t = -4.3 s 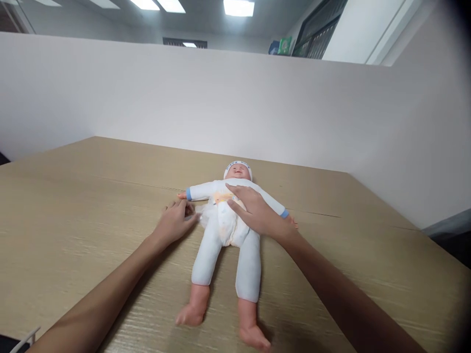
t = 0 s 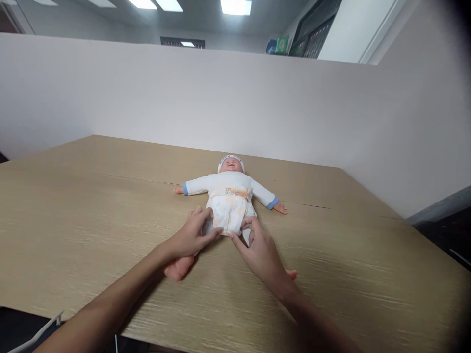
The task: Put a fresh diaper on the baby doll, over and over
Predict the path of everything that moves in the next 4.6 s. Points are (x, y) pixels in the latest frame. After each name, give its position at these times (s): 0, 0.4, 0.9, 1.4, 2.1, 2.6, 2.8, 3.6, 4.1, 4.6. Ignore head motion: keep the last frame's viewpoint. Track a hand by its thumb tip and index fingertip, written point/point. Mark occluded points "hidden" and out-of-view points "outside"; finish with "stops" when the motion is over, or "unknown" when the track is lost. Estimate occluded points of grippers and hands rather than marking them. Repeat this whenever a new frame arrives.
baby doll in white outfit: (230, 202) (230, 202) (230, 202) (230, 202) (230, 202) (230, 202) (230, 202) (230, 205) (230, 205) (239, 219)
white diaper with orange print: (229, 211) (228, 212) (229, 214) (229, 214) (229, 215) (229, 216) (230, 215) (230, 217) (231, 218) (247, 237)
left hand: (221, 229)/(213, 227) (218, 226)/(207, 215) (222, 226)/(222, 219) (221, 221)/(222, 218) (218, 213)/(219, 217) (214, 215)/(207, 213) (212, 211)/(212, 196) (205, 190)/(198, 179) (207, 192)/(200, 192) (207, 204)/(200, 206)
right hand: (233, 233)/(240, 227) (236, 227)/(249, 227) (235, 227)/(240, 233) (236, 225)/(239, 232) (239, 221)/(249, 234) (246, 228)/(250, 228) (252, 219)/(253, 209) (261, 202)/(266, 190) (254, 201)/(255, 196) (265, 209)/(261, 200)

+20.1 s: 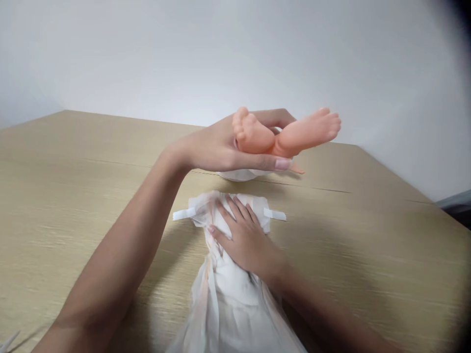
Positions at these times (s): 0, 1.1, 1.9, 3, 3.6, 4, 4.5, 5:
baby doll in white outfit: hidden (258, 151) (254, 154) (244, 168) (241, 171) stops
white diaper with orange print: (232, 265) (229, 217) (232, 226) (239, 225) stops
right hand: (210, 228)/(217, 202) (261, 209)/(254, 207) (243, 238)/(232, 213) (264, 216)/(289, 186) (285, 220)/(265, 207) (282, 223)/(264, 222) (281, 226)/(263, 224) (256, 262)/(255, 218)

